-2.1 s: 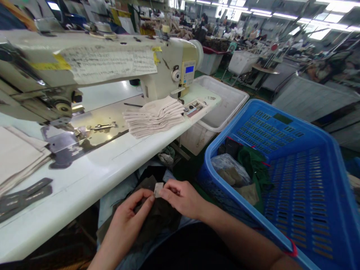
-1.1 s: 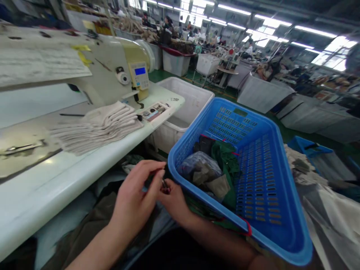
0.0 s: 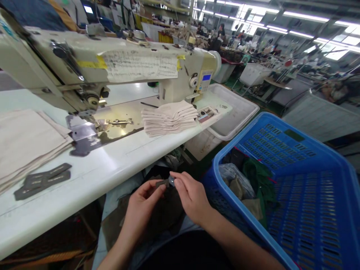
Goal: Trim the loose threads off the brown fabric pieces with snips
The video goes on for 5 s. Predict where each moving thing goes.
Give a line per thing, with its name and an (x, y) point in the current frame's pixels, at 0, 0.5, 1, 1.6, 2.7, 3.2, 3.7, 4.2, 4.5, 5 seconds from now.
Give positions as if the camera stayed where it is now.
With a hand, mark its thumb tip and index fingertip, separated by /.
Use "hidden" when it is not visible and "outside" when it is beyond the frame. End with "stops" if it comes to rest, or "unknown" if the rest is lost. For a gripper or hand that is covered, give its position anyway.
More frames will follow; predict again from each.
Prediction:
thread snips: (172, 181) (171, 181) (171, 180) (174, 185) hidden hidden (184, 177) (191, 167) (185, 176) (187, 174)
small fabric label: (163, 184) (161, 184) (162, 183) (166, 183) (175, 171) (175, 173) (177, 174) (172, 174) (178, 173) (177, 173)
left hand: (168, 185)/(165, 185) (168, 185)/(165, 185) (169, 185)/(166, 186) (174, 187)/(170, 187) (181, 172)/(176, 172) (181, 174)/(175, 169) (183, 177)/(177, 169) (175, 172)/(173, 171) (181, 174)/(176, 172) (182, 176)/(175, 173)
right hand: (177, 181)/(168, 174) (170, 183)/(167, 176) (169, 184)/(166, 176) (172, 184)/(167, 182) (194, 165)/(194, 172) (189, 168)/(187, 173) (182, 177)/(180, 179) (192, 171)/(190, 170) (182, 174)/(180, 175) (182, 171)/(182, 175)

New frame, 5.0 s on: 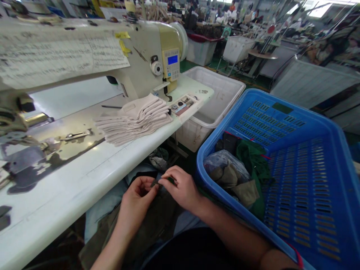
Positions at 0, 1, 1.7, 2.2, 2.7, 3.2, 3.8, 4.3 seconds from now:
thread snips: (169, 179) (178, 173) (164, 179) (165, 181) (175, 176) (177, 177) (184, 178) (178, 183)
small fabric label: (156, 182) (156, 183) (156, 185) (158, 183) (159, 186) (160, 184) (167, 173) (161, 181)
left hand: (161, 184)/(155, 182) (159, 183)/(156, 184) (160, 186)/(156, 185) (161, 187)/(158, 185) (162, 187)/(159, 186) (161, 184)/(159, 186) (166, 176)/(166, 176) (161, 182)/(159, 181)
right hand: (162, 178)/(163, 182) (168, 174)/(166, 182) (163, 182)/(159, 179) (162, 183)/(160, 180) (164, 177)/(167, 175) (164, 176)/(167, 183) (172, 173)/(174, 180) (167, 181)/(164, 182)

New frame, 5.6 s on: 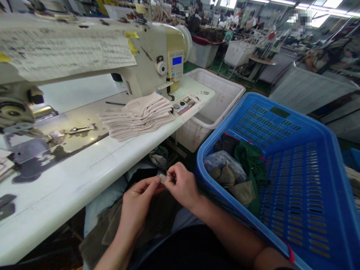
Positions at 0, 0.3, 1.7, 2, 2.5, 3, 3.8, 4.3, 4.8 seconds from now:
thread snips: (174, 178) (178, 173) (157, 200) (167, 191) (180, 187) (178, 177) (178, 181) (172, 180) (170, 182)
small fabric label: (163, 178) (158, 177) outside stops
brown fabric piece: (156, 215) (156, 215) (156, 215) (161, 207) (167, 207) (159, 194) (168, 202) (168, 202) (160, 192)
left hand: (163, 178)/(161, 178) (159, 177)/(157, 177) (30, 228)/(8, 206) (135, 214)/(144, 203) (158, 219)/(158, 210) (156, 195)/(154, 186) (157, 197)/(160, 187) (156, 199)/(160, 187) (149, 185)/(144, 174)
right hand: (170, 175)/(169, 175) (166, 173)/(168, 178) (153, 206)/(152, 204) (158, 193)/(158, 195) (164, 190)/(165, 192) (160, 186)/(162, 183) (158, 196)/(164, 195) (156, 190)/(162, 193) (153, 197)/(161, 177)

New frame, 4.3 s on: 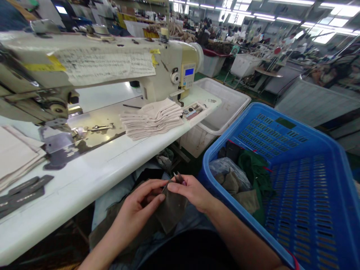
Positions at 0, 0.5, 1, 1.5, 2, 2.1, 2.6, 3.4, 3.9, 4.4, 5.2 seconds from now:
thread snips: (179, 178) (178, 180) (176, 182) (171, 183) (167, 189) (170, 183) (169, 177) (169, 183) (169, 178) (171, 175) (156, 193)
brown fabric piece: (170, 204) (164, 193) (164, 200) (163, 202) (162, 206) (161, 204) (161, 204) (161, 207) (162, 206) (163, 206) (162, 210)
left hand: (164, 194)/(168, 184) (159, 181)/(153, 172) (161, 189)/(160, 180) (155, 193)/(150, 207) (157, 190)/(158, 206) (155, 188)/(158, 201) (152, 190)/(158, 201) (152, 191)/(158, 201) (151, 190)/(157, 201) (149, 191)/(154, 201) (153, 192)/(157, 200)
right hand: (166, 185)/(170, 190) (162, 192)/(170, 175) (162, 186)/(159, 189) (158, 190)/(155, 194) (159, 189)/(152, 194) (158, 185)/(155, 186) (154, 183)/(158, 183) (157, 184)/(158, 189) (155, 185)/(159, 186) (171, 176)/(168, 176) (158, 192)/(159, 203)

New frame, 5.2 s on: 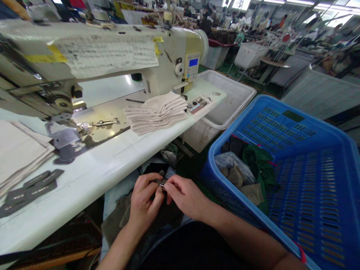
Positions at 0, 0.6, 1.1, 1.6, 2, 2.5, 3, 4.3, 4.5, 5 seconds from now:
thread snips: (163, 186) (168, 189) (168, 186) (167, 184) (171, 182) (174, 181) (174, 185) (165, 181) stops
right hand: (164, 185)/(166, 196) (166, 181)/(170, 196) (166, 178)/(168, 189) (165, 186)/(160, 183) (165, 185)/(166, 184) (168, 187)/(167, 182) (168, 187)/(165, 189) (167, 181)/(166, 187) stops

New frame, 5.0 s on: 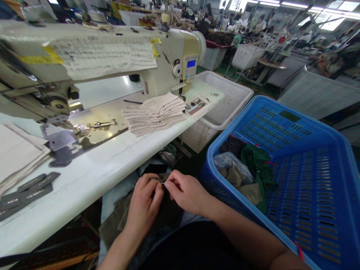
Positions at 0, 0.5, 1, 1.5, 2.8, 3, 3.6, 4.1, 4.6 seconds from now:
thread snips: (164, 182) (175, 182) (178, 175) (176, 180) (178, 181) (176, 172) (176, 172) (173, 179) hidden
left hand: (161, 183)/(162, 192) (162, 184)/(161, 190) (160, 184)/(162, 195) (161, 184)/(164, 195) (164, 185)/(164, 197) (165, 183)/(167, 197) (164, 183)/(164, 200) (161, 182)/(164, 187) (160, 183)/(165, 187)
right hand: (166, 184)/(167, 189) (164, 186)/(167, 188) (164, 180)/(164, 177) (167, 182)/(167, 185) (165, 181)/(167, 187) (166, 176)/(169, 181) (162, 174)/(168, 178) (169, 180)/(170, 183) (168, 177)/(170, 184)

